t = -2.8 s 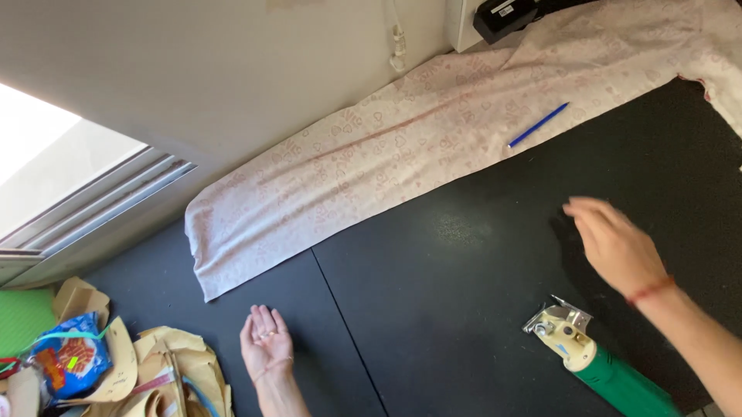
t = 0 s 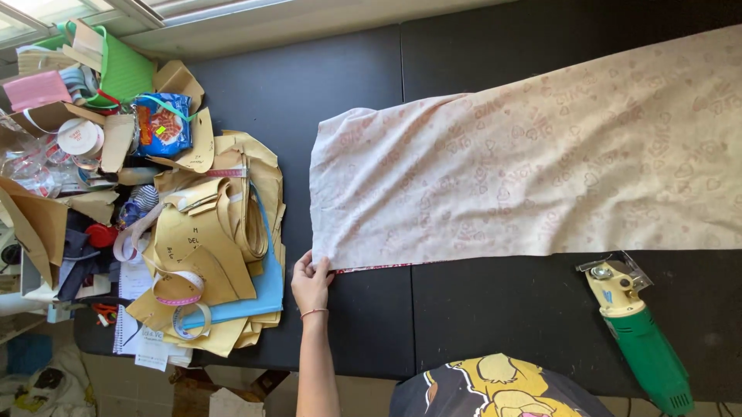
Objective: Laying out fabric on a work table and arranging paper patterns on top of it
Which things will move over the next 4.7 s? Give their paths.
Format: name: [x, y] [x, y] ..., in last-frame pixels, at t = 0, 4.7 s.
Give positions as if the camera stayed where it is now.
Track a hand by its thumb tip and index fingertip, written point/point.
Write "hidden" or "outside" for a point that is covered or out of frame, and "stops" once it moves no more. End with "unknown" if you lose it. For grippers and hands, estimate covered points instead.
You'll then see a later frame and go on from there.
pink heart-print fabric: [580, 162] [678, 139]
left hand: [326, 258]/[313, 254] [472, 260]/[466, 253]
right hand: [675, 277]/[675, 256] outside

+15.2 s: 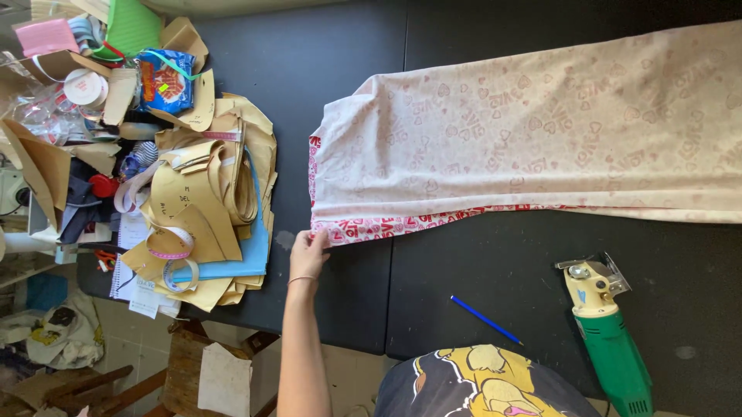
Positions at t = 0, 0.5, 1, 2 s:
pink heart-print fabric: [568, 133] [581, 147] [633, 149] [605, 172]
left hand: [326, 230]/[322, 233] [320, 248]/[311, 252] [412, 265]/[406, 261] [451, 280]/[446, 263]

